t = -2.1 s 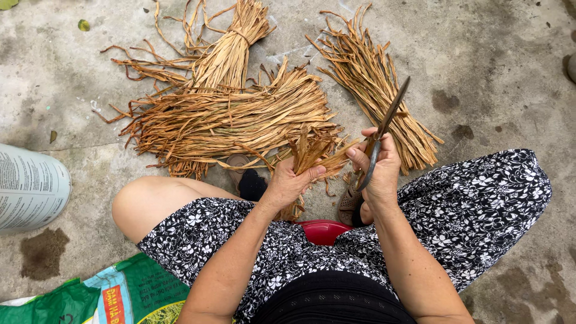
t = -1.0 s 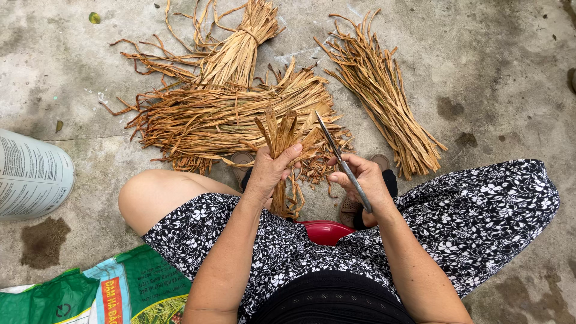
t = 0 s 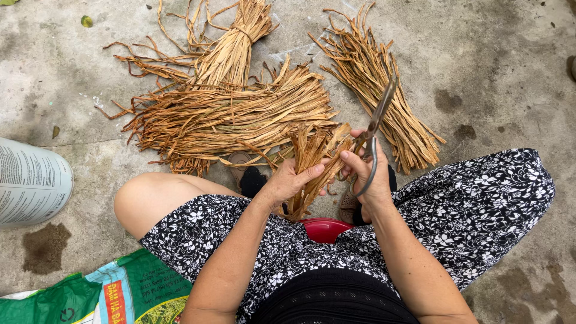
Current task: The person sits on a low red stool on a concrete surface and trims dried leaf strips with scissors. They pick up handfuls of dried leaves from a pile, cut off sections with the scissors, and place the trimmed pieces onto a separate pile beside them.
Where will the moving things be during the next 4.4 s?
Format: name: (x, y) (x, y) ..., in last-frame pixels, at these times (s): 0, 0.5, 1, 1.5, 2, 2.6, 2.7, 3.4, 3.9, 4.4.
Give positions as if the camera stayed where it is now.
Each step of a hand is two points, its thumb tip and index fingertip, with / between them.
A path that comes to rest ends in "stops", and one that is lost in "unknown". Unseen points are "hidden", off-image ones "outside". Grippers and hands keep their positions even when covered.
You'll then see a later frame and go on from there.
large metal scissors: (372, 134) (375, 133) (364, 136) (379, 129) (352, 143) (340, 162) (339, 163) stops
handful of dried leaf strips: (311, 169) (317, 174) (314, 172) (320, 175) (313, 174) (283, 164) (283, 165) (278, 166) (280, 168) (284, 171)
left hand: (322, 166)/(330, 164) (326, 179)/(335, 177) (328, 169)/(335, 170) (330, 172)/(338, 169) (327, 166)/(334, 176) (292, 143)/(298, 141) (293, 145)/(298, 139) (295, 149)/(298, 139) (298, 154)/(302, 147) (298, 154)/(311, 153)
right hand: (342, 155)/(352, 135) (350, 152)/(356, 130) (339, 155)/(350, 134) (352, 151)/(363, 128) (337, 157)/(348, 132) (329, 185)/(336, 153) (330, 187)/(335, 156) (331, 188)/(334, 167) (331, 189)/(334, 161) (332, 185)/(332, 166)

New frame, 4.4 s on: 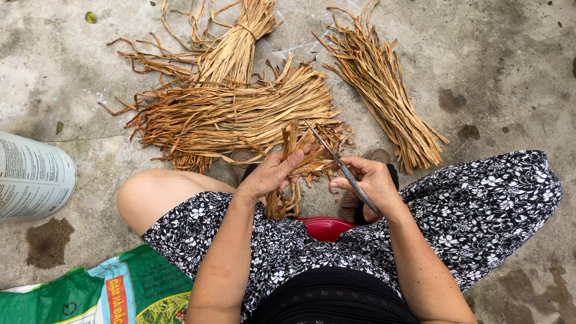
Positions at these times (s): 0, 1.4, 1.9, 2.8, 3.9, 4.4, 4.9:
large metal scissors: (341, 166) (350, 161) (340, 169) (349, 163) (359, 160) (347, 147) (371, 141)
handful of dried leaf strips: (286, 169) (289, 177) (288, 179) (299, 181) (295, 182) (313, 172) (335, 157)
left hand: (301, 152)/(314, 151) (308, 167)/(303, 188) (317, 165)/(311, 173) (322, 183)/(322, 172) (321, 173)/(317, 152) (328, 178)/(317, 125) (336, 173)/(336, 134)
right hand: (334, 184)/(334, 164) (340, 186)/(344, 159) (331, 190)/(340, 162) (333, 180)/(340, 152) (339, 176)/(347, 150) (321, 177)/(333, 147) (345, 151)/(356, 138)

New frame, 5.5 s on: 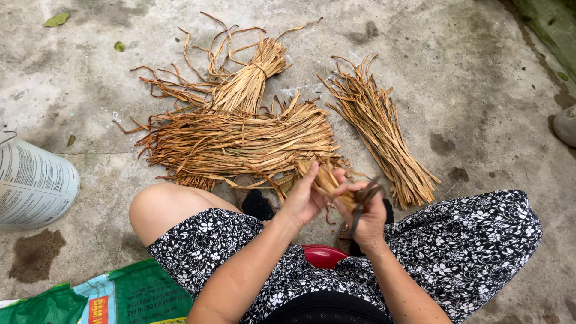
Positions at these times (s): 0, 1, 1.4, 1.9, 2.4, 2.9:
large metal scissors: (363, 200) (356, 222) (349, 197) (358, 190) (359, 190) (380, 189)
handful of dried leaf strips: (324, 183) (255, 157) (279, 158) (297, 174) (304, 188) (291, 183)
left hand: (314, 164)/(331, 168) (255, 127)/(264, 119) (292, 149)/(301, 146) (313, 170)/(322, 168) (321, 191)/(328, 189) (298, 169)/(316, 178)
right hand: (337, 201)/(350, 190) (353, 238)/(350, 209) (341, 210)/(340, 192) (345, 205)/(349, 191) (344, 208)/(354, 184) (363, 196)/(363, 188)

